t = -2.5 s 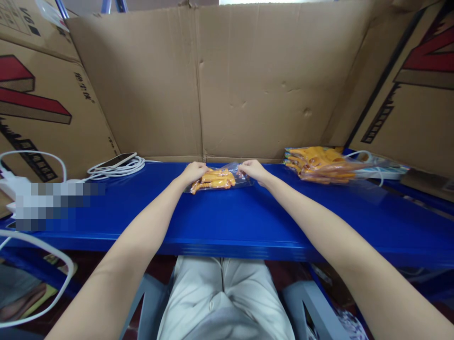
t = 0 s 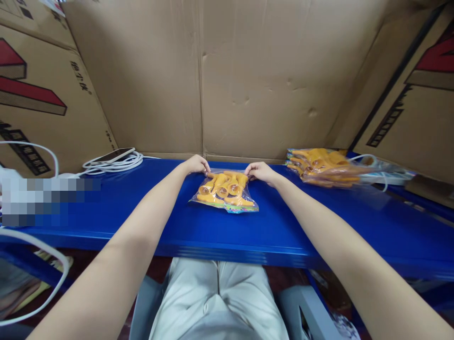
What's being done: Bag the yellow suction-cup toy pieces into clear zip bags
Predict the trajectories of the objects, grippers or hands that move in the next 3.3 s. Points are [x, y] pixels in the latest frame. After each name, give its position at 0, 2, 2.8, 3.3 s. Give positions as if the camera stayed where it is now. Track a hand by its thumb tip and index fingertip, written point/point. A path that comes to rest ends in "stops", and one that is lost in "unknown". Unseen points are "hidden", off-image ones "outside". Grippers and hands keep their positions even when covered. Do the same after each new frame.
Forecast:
clear zip bag of yellow toy pieces: [225, 190] [325, 150] stops
left hand: [205, 172]/[210, 172] [180, 156]/[181, 149] [137, 168]/[118, 162] [130, 167]/[112, 163]
right hand: [248, 176]/[245, 173] [331, 137]/[334, 138] [265, 183]/[259, 182] [265, 183]/[259, 183]

